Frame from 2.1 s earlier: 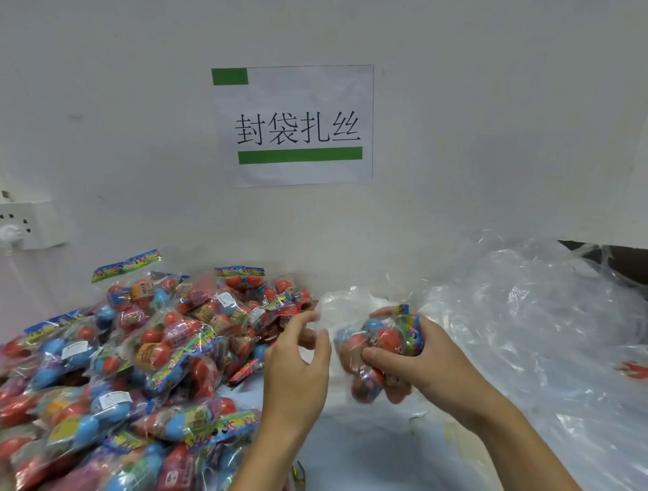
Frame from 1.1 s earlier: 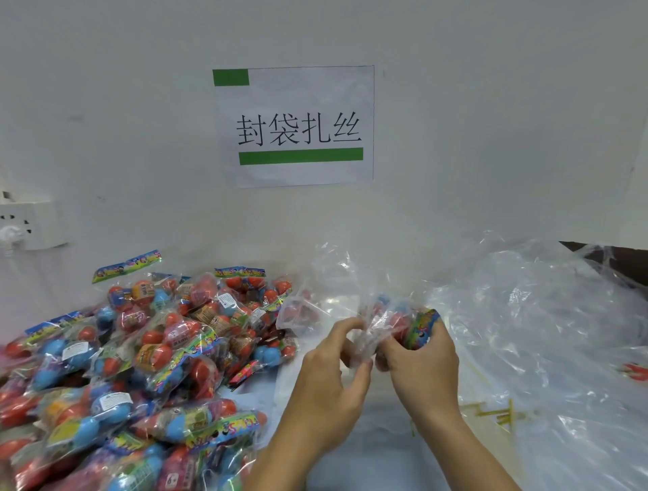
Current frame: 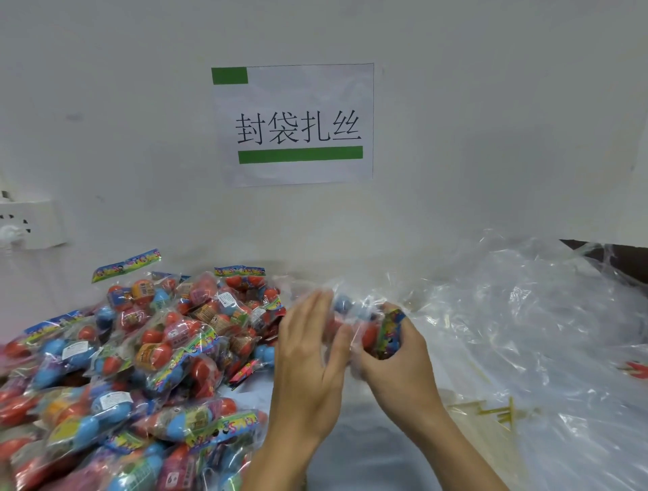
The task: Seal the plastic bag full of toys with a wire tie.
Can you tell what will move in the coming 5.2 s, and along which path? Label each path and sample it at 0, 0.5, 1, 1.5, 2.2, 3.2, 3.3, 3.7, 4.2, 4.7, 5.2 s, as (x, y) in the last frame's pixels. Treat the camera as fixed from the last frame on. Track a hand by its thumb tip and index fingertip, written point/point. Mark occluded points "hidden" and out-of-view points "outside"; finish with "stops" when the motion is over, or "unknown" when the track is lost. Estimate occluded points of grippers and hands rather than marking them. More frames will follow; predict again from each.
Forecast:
toy egg packets with blue header cards: (364, 326) (362, 329) (390, 318) (374, 323) (384, 331) (367, 341) (365, 337) (348, 341) (371, 336) (378, 326) (381, 321)
clear plastic bag: (349, 319) (352, 316) (383, 310) (358, 318) (374, 338) (360, 348) (357, 353) (345, 358) (349, 337) (377, 331) (389, 329)
left hand: (347, 323)/(333, 286) (348, 313)/(337, 295) (373, 353)/(368, 368) (356, 329)/(354, 321) (339, 336)/(348, 337) (347, 322)/(354, 321) (334, 317)/(340, 305) (307, 313)/(312, 310) (288, 308)/(288, 309) (355, 322)/(370, 330) (368, 333)/(355, 297)
right hand: (344, 339)/(357, 313) (342, 331)/(354, 334) (385, 334)/(385, 318) (361, 323)/(362, 325) (379, 350)/(368, 335) (343, 334)/(345, 363) (341, 333)/(350, 358) (326, 356)/(326, 341) (369, 359)/(356, 329) (372, 319)/(361, 310) (359, 315)/(374, 316)

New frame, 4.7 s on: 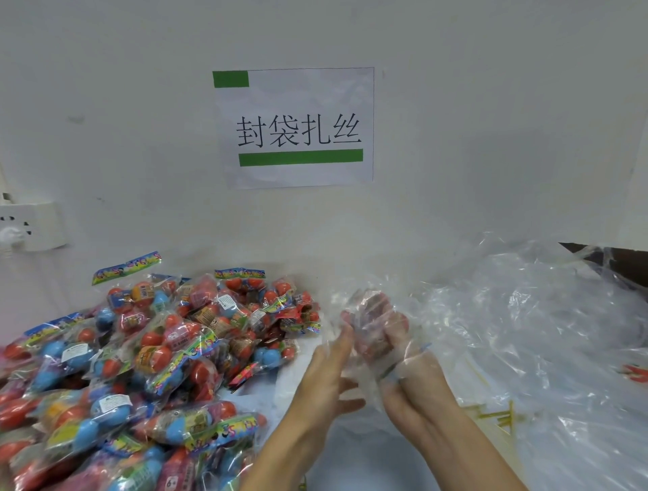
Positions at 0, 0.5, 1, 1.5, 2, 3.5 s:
toy egg packets with blue header cards: (378, 329) (381, 324) (377, 331) (388, 329) (393, 327) (382, 337)
clear plastic bag: (377, 334) (389, 332) (390, 351) (391, 338) (382, 338) (381, 347)
left hand: (355, 325)/(370, 333) (368, 336)/(355, 301) (373, 341)/(386, 333) (382, 368)/(384, 380) (358, 327)/(342, 331) (333, 351)/(318, 309)
right hand: (372, 322)/(361, 313) (359, 318)/(373, 319) (362, 336)/(366, 332) (384, 343)/(382, 343) (395, 324)/(385, 315) (380, 338)/(378, 331)

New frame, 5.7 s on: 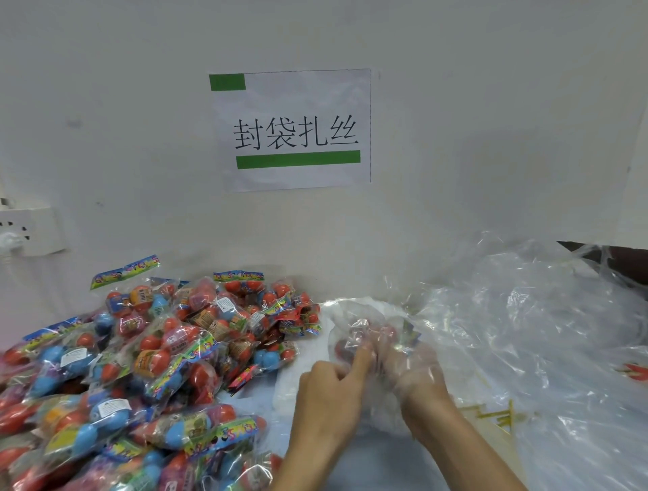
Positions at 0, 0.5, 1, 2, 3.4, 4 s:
toy egg packets with blue header cards: (373, 342) (370, 346) (367, 350) (315, 364) (350, 397) (347, 409)
clear plastic bag: (385, 364) (384, 370) (383, 374) (343, 342) (352, 355) (360, 361)
left hand: (366, 338)/(357, 401) (359, 366)/(377, 342) (335, 340)/(346, 330) (277, 319)/(287, 328) (290, 337)/(303, 334) (298, 332)/(312, 334)

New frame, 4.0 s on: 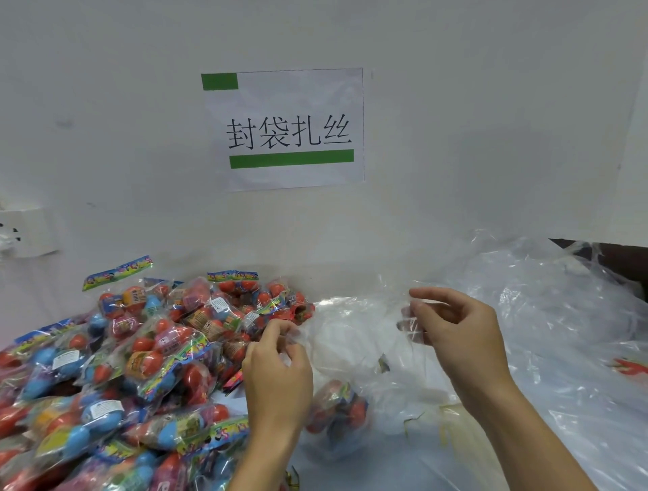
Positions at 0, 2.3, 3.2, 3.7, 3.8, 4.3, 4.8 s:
toy egg packets with blue header cards: (340, 408) hidden hidden (342, 423) stops
clear plastic bag: (352, 359) (338, 406) stops
red toy egg packet with blue header: (159, 359) (159, 359) (169, 350) (298, 324) (313, 325) (347, 317) (347, 319)
left hand: (292, 331)/(305, 333) (279, 329)/(285, 324) (204, 344)/(216, 324) (301, 311)/(311, 300) (296, 311)/(315, 305) (248, 397)/(255, 387) (250, 381)/(245, 377)
right hand: (415, 305)/(408, 296) (307, 384)/(285, 375) (302, 388)/(280, 367) (302, 340)/(287, 331) (304, 321)/(291, 327) (351, 317)/(335, 324) (351, 316)/(335, 325)

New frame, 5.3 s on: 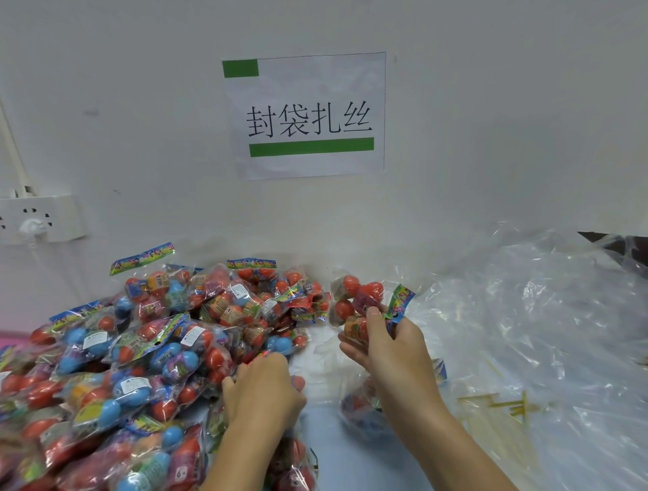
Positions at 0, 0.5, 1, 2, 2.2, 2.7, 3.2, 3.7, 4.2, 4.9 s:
red toy egg packet with blue header: (367, 307) (367, 306) (368, 305) (362, 331) (362, 328) (351, 332) (345, 334) (346, 325) (435, 270) (467, 281)
toy egg packet with pink header: (253, 390) (283, 319) (280, 302) (338, 317) (338, 320) (333, 319) (330, 326) (328, 321) (422, 253) (462, 266)
left hand: (302, 373)/(285, 372) (270, 301)/(282, 305) (272, 291)/(277, 286) (332, 319)/(317, 285) (316, 304)/(337, 299) (325, 292)/(326, 304) (312, 287)/(332, 298) (278, 280)/(321, 289) (350, 343)/(349, 322) (420, 352)/(392, 330)
right hand: (369, 304)/(353, 312) (369, 306)/(355, 308) (371, 305)/(358, 300) (332, 313)/(332, 302) (329, 314)/(335, 302) (314, 324)/(328, 306) (311, 333)/(324, 311) (307, 331)/(323, 310) (416, 245)/(410, 242) (463, 262)/(447, 243)

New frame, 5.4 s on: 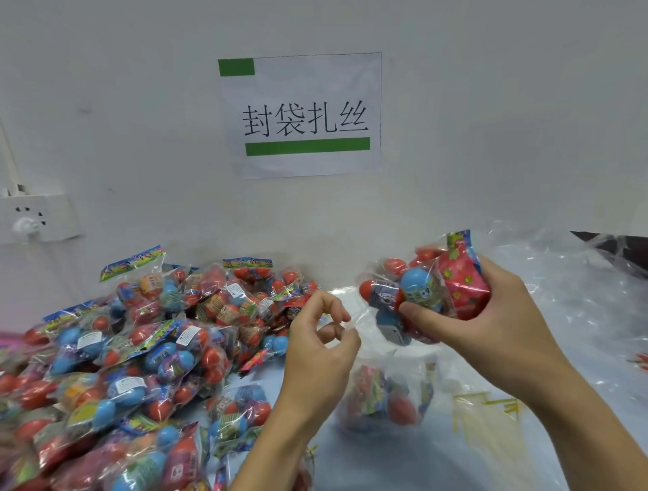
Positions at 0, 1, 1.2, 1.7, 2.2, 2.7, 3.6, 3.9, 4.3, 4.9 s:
toy egg packets with blue header cards: (383, 399) (365, 404) (374, 404) (356, 400) (353, 395) (353, 409) (391, 408) (394, 410) (386, 408) (371, 416)
clear plastic bag: (383, 373) (360, 386) (366, 386) (360, 370) (365, 368) (365, 373) (390, 373) (391, 373) (385, 374) (376, 375)
red toy egg packet with blue header: (430, 268) (372, 320) (380, 310) (390, 316) (399, 317) (397, 329) (412, 329) (405, 334) (399, 337) (394, 352)
toy egg packet with pink header: (425, 292) (370, 340) (372, 327) (385, 309) (401, 305) (394, 322) (405, 322) (399, 326) (397, 327) (388, 343)
left hand: (352, 331)/(346, 327) (323, 302)/(327, 304) (349, 307)/(352, 308) (346, 309)/(345, 305) (345, 302)/(350, 306) (363, 314)/(369, 316) (345, 354)/(346, 354) (367, 334)/(363, 322) (367, 330)/(370, 318) (367, 322)/(375, 319)
right hand: (406, 318)/(417, 268) (357, 364)/(359, 338) (359, 342)/(376, 322) (360, 301)/(381, 321) (372, 290)/(398, 322) (367, 306)/(395, 348) (401, 301)/(424, 347) (392, 305)/(412, 344) (388, 305)/(423, 346) (366, 317)/(372, 350)

